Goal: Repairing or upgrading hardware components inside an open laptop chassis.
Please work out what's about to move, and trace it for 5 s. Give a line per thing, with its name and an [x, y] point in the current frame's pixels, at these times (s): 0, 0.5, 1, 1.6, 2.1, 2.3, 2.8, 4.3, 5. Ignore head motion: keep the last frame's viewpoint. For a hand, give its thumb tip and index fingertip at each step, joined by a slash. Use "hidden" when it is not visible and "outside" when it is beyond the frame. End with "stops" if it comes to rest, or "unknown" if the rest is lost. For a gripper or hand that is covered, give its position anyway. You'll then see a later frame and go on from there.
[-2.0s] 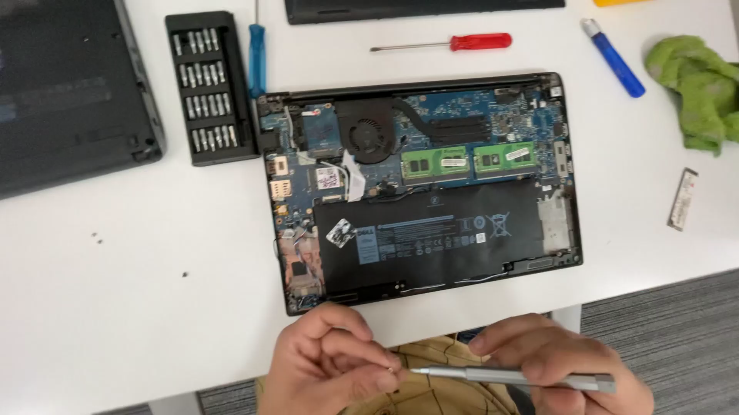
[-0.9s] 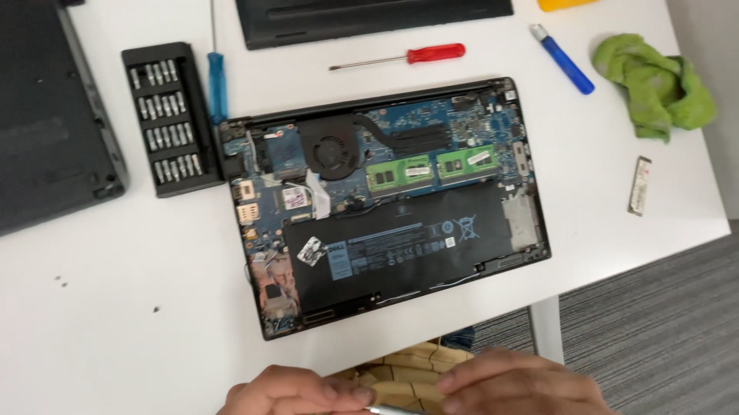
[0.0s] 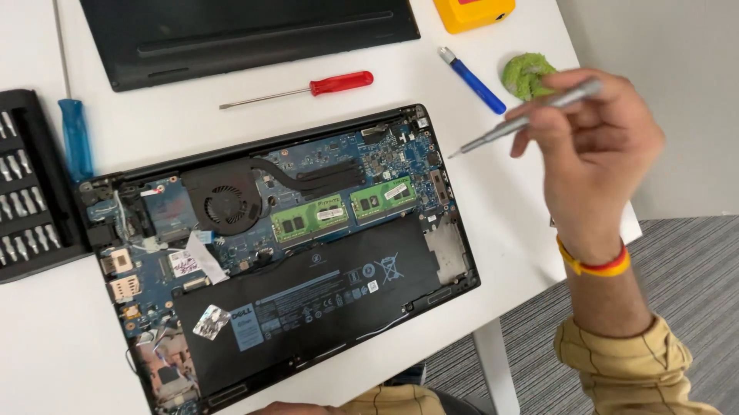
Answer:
silver precision screwdriver: [527, 119] [478, 109] hidden hidden [496, 105] [498, 105] [509, 97] [524, 97] [509, 95]
tiny screw: [450, 157] hidden hidden hidden [432, 141] [433, 140] [436, 130] [434, 115] [426, 99]
right hand: [551, 96]/[555, 82] [473, 112]/[517, 83] [471, 114]/[503, 97] [468, 122]/[501, 98] [510, 100]/[553, 73] [509, 98]/[557, 73] [523, 99]/[576, 68] [562, 89]/[597, 79] [549, 89]/[583, 88]

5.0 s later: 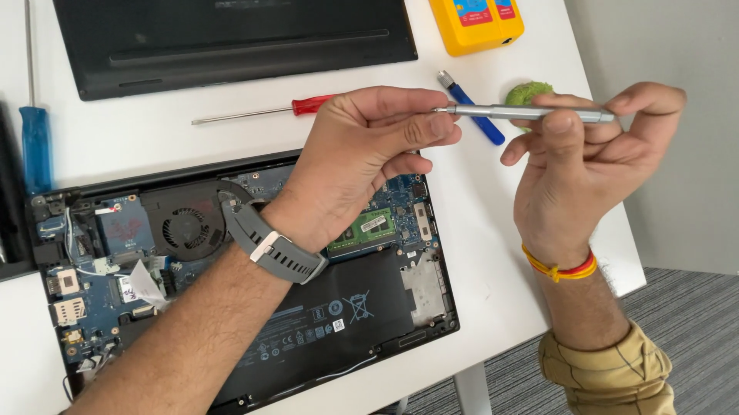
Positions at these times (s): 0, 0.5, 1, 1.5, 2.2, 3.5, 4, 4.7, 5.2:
silver precision screwdriver: [525, 113] [541, 114] [465, 143] [466, 139] hidden hidden hidden hidden [476, 109]
tiny screw: [433, 111] [443, 137] hidden hidden hidden hidden hidden hidden hidden
left hand: [435, 124]/[446, 105] [425, 125]/[431, 89] [440, 115]/[439, 89] [451, 128]/[449, 116] [461, 137]/[456, 123] [469, 154]/[485, 137] [466, 150]/[479, 136] [475, 140]/[476, 130] [420, 105]/[415, 104]
right hand: [572, 110]/[609, 113] [571, 106]/[619, 101] [468, 135]/[516, 120] [465, 140]/[502, 122] [469, 140]/[498, 126] [456, 144]/[465, 145] [443, 149]/[452, 129] [454, 137]/[464, 141] [459, 113]/[475, 108]

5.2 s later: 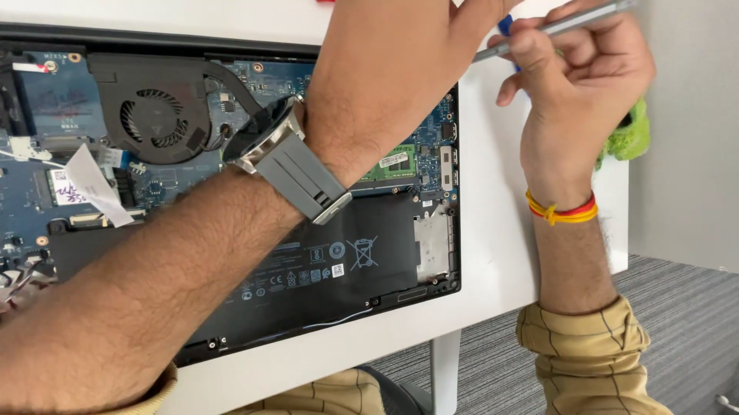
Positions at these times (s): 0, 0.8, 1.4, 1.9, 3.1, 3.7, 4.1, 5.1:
silver precision screwdriver: [552, 29] [543, 47] [572, 44] [564, 50] [567, 33] [557, 41] [558, 46] [562, 60]
left hand: outside [525, 27]/[510, 8] [583, 60]/[568, 50] [582, 70]/[576, 52] [569, 61]/[567, 43] [562, 63]/[564, 59] [572, 64]/[561, 56] [572, 86]/[567, 63]
right hand: [531, 29]/[549, 28] [497, 54]/[527, 48] [493, 64]/[520, 58] [494, 63]/[513, 73] [482, 68]/[513, 69] [475, 75]/[505, 86] [490, 76]/[509, 79] [480, 72]/[503, 76]

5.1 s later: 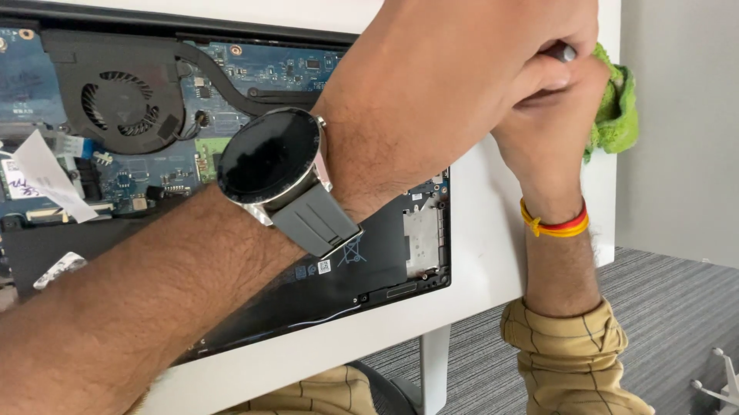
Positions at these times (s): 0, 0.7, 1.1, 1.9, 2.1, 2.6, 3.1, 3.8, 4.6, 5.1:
silver precision screwdriver: [563, 52] [557, 34] [553, 41] [514, 156] [514, 154] [510, 154] [560, 169] [555, 167] [519, 191] [532, 188]
left hand: [576, 77]/[571, 53] [537, 24]/[539, 20] outside [493, 87]/[504, 100] [488, 90]/[501, 102] [490, 88]/[494, 102] [457, 164]/[420, 177] [437, 158]/[428, 161] [430, 172]/[416, 165] [425, 192]/[415, 182]
right hand: [479, 64]/[502, 68] [486, 56]/[506, 66] [489, 63]/[511, 45] [462, 168]/[518, 142] [463, 168]/[521, 138] [460, 166]/[517, 140] [513, 156]/[562, 158] [510, 157]/[549, 156] [460, 189]/[499, 182] [481, 180]/[516, 182]

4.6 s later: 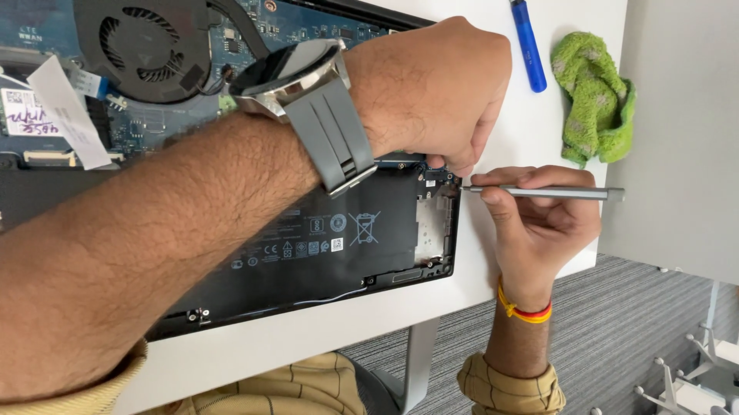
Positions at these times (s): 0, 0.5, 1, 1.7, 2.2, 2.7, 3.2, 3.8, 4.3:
silver precision screwdriver: [545, 193] [556, 190] [560, 180] [532, 225] [552, 223] [525, 233] [539, 225] [488, 233] [590, 202]
left hand: [461, 165]/[450, 156] [452, 184]/[445, 173] [452, 178]/[441, 182] [446, 174]/[430, 171] [468, 182]/[456, 172] [461, 175]/[448, 176] [456, 165]/[441, 170] [484, 130]/[466, 141] [463, 163]/[463, 163]
right hand: [485, 185]/[525, 182] [506, 178]/[541, 184] [540, 174]/[553, 171] [480, 186]/[490, 176] [486, 185]/[500, 184] [488, 182]/[497, 174] [511, 184]/[511, 184] [452, 203]/[461, 193] [599, 207]/[545, 207]

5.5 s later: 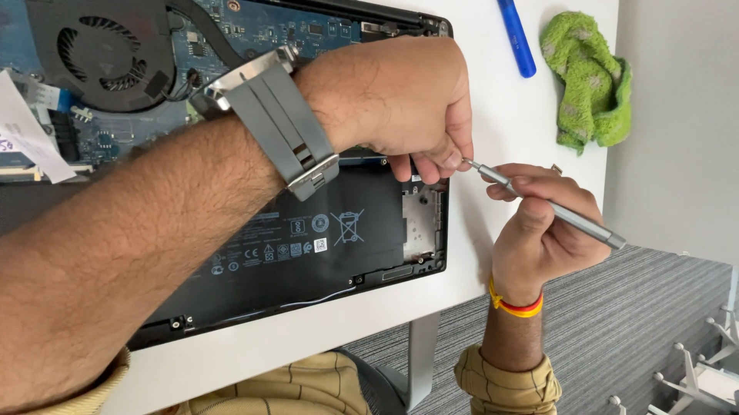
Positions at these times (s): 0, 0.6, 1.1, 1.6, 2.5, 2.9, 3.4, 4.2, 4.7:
silver precision screwdriver: [546, 205] [540, 211] [540, 205] [541, 206] [536, 206] [539, 200] [535, 201] [523, 183] [516, 171]
tiny screw: [465, 160] [464, 164] [466, 154] [466, 158] [464, 159] [465, 159] [454, 181] hidden hidden
left hand: [460, 161]/[455, 154] [458, 157]/[453, 154] [461, 154]/[458, 144] [462, 154]/[454, 149] [458, 156]/[451, 152] [458, 155]/[450, 148] [461, 138]/[458, 135] [618, 224]/[587, 172] [598, 161]/[556, 142]
right hand: [531, 201]/[521, 183] [515, 203]/[515, 180] [518, 202]/[517, 178] [522, 202]/[518, 178] [514, 203]/[514, 177] [519, 196]/[513, 178] [526, 203]/[501, 185] [508, 183]/[498, 180] [524, 164]/[498, 166]

